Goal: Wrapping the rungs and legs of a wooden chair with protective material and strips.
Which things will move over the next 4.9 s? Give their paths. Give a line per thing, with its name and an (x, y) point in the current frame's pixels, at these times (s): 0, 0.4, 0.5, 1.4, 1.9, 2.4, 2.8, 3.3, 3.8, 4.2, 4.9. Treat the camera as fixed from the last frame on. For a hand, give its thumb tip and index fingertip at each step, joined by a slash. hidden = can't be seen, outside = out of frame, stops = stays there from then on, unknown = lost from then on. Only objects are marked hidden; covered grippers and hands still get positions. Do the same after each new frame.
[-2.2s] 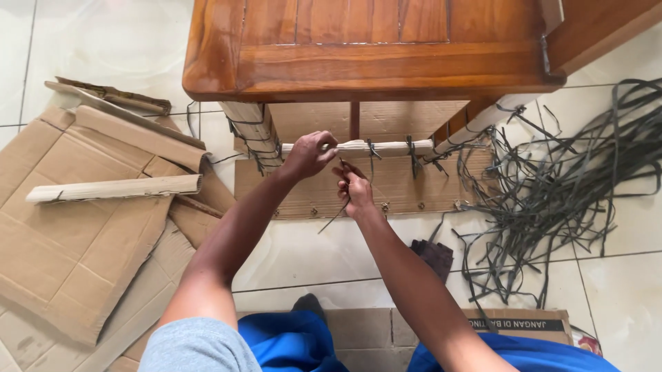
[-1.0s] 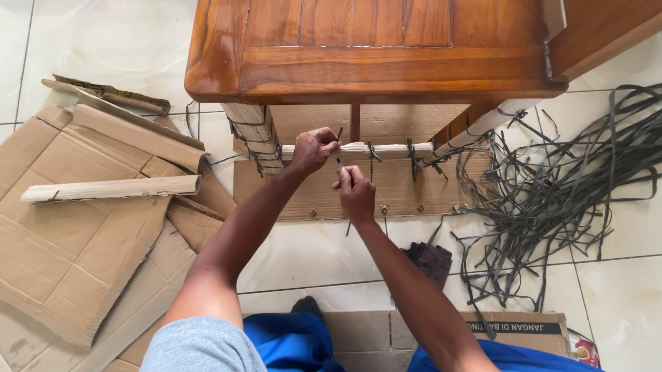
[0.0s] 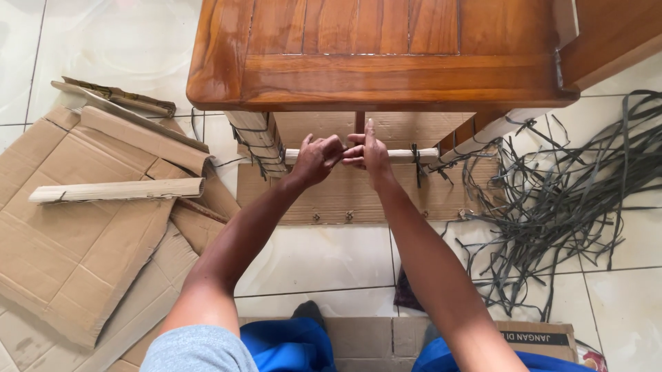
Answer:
left hand: (342, 158)/(339, 153) (343, 149)/(342, 146) (343, 148)/(342, 145) (347, 148)/(347, 145) (350, 156)/(352, 151) (347, 160)/(350, 154) (344, 158)/(348, 152) (345, 155)/(348, 150) (345, 160)/(343, 155) (341, 146)/(339, 146) (339, 142)/(337, 144)
right hand: (372, 124)/(350, 140) (350, 184)/(348, 171) (350, 180)/(350, 166) (346, 177)/(346, 177) (346, 169)/(346, 168) (350, 158)/(348, 156) (353, 157)/(359, 152) (350, 155)/(348, 157) (352, 152)/(349, 156) (352, 158)/(351, 156) (352, 168)/(350, 168)

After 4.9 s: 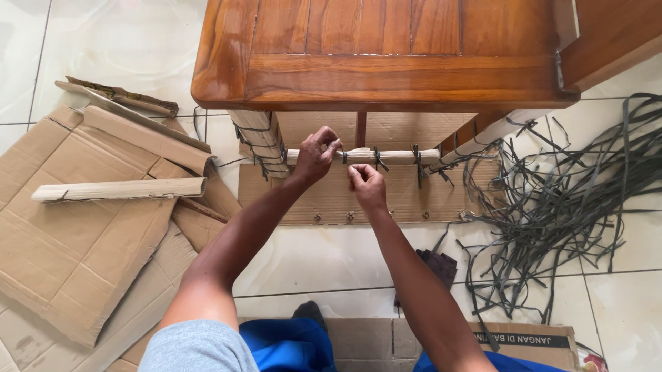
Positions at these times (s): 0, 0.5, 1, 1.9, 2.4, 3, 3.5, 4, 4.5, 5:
left hand: (338, 143)/(336, 145) (343, 151)/(340, 151) (339, 156)/(344, 149) (339, 157)/(341, 154) (338, 157)/(340, 153) (338, 157)/(341, 154) (336, 157)/(338, 154) (339, 156)/(340, 153) (345, 158)/(341, 152) (360, 166)/(361, 152)
right hand: (351, 168)/(349, 169) (347, 157)/(346, 152) (345, 154)/(343, 152) (344, 157)/(342, 153) (343, 160)/(341, 157) (345, 159)/(342, 153) (345, 166)/(346, 163) (347, 173)/(348, 173) (354, 186)/(353, 184) (389, 202)/(386, 199)

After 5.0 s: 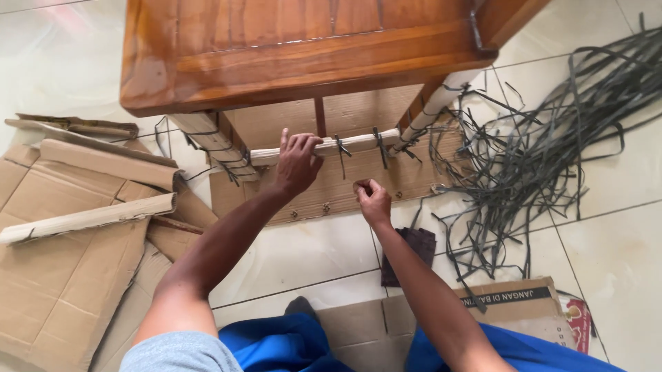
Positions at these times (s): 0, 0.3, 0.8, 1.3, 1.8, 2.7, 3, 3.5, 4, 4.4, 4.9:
black plastic tie strip: hidden hidden (442, 188) (394, 185) (366, 184) (301, 183) (297, 176) (295, 186) (280, 176) stops
left hand: (323, 158)/(321, 144) (370, 184)/(372, 182) (398, 204)/(400, 201) (391, 187)/(389, 180) (367, 178)/(366, 172) (299, 170)/(299, 166) (300, 177)/(299, 175) (278, 159)/(280, 153) (272, 150)/(272, 152) (280, 146)/(282, 149) (281, 147)/(282, 145)
right hand: (357, 189)/(354, 187) (401, 184)/(402, 184) (454, 186)/(451, 183) (401, 196)/(397, 187) (366, 200)/(368, 196) (311, 206)/(311, 196) (300, 183)/(299, 177) (296, 186)/(301, 191) (276, 161)/(280, 166) stops

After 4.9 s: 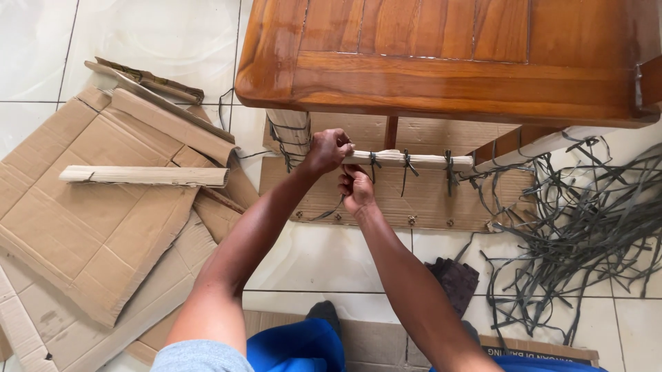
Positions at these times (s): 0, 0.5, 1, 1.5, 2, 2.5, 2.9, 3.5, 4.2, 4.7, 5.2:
black plastic tie strip: (346, 180) (349, 178) (341, 172) (340, 177) (341, 181) (337, 165) (338, 167) (339, 176) (349, 167) (351, 164) (345, 161)
left hand: (351, 148)/(351, 145) (348, 147)/(346, 146) (328, 160)/(334, 153) (336, 157)/(331, 155) (336, 167)/(332, 164) (333, 171)/(329, 170) (337, 167)/(334, 164) (341, 162)/(339, 160) (338, 164)/(352, 161) (342, 162)/(339, 161) (335, 163)/(335, 161)
right hand: (346, 164)/(349, 164) (347, 168)/(349, 167) (337, 177)/(334, 168) (345, 191)/(343, 188) (342, 196)/(340, 195) (350, 169)/(347, 172) (351, 165)/(353, 160) (339, 189)/(338, 184) (344, 178)/(345, 173) (353, 169)/(358, 169) (343, 166)/(343, 165)

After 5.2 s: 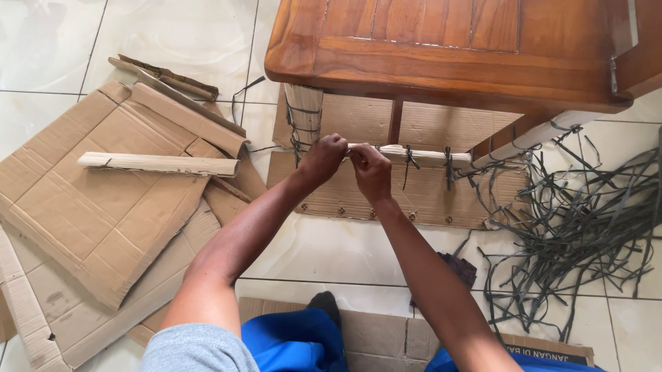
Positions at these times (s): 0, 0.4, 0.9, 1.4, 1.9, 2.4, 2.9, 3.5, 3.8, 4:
left hand: (339, 154)/(340, 151) (337, 148)/(342, 145) (342, 149)/(350, 142) (336, 149)/(342, 147) (345, 128)/(341, 127) (347, 121)/(346, 120) (344, 134)/(345, 124) (344, 142)/(341, 103) (346, 143)/(342, 106) (343, 144)/(342, 111)
right hand: (348, 152)/(349, 150) (349, 148)/(351, 148) (349, 150)/(347, 146) (349, 148)/(348, 146) (347, 158)/(347, 157) (346, 162)/(345, 163) (345, 166)/(345, 164) (355, 163)/(350, 151) (351, 152)/(351, 149) (353, 155)/(353, 149)

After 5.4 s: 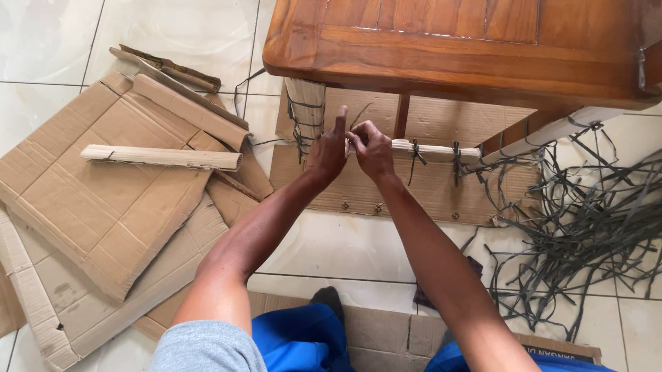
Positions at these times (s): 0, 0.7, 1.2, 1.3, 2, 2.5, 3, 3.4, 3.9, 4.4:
left hand: (343, 142)/(343, 108) (340, 143)/(342, 110) (335, 145)/(342, 126) (338, 146)/(343, 132) (342, 147)/(337, 147) (334, 156)/(334, 150) (333, 159)/(332, 154) (339, 166)/(337, 160) (374, 193)/(370, 193) (421, 208)/(418, 207)
right hand: (348, 135)/(353, 134) (346, 143)/(346, 139) (348, 145)/(343, 142) (350, 144)/(344, 142) (345, 148)/(343, 145) (355, 143)/(356, 140) (356, 141)/(358, 139) (368, 171)/(366, 166) (407, 247)/(408, 249) (457, 285)/(454, 280)

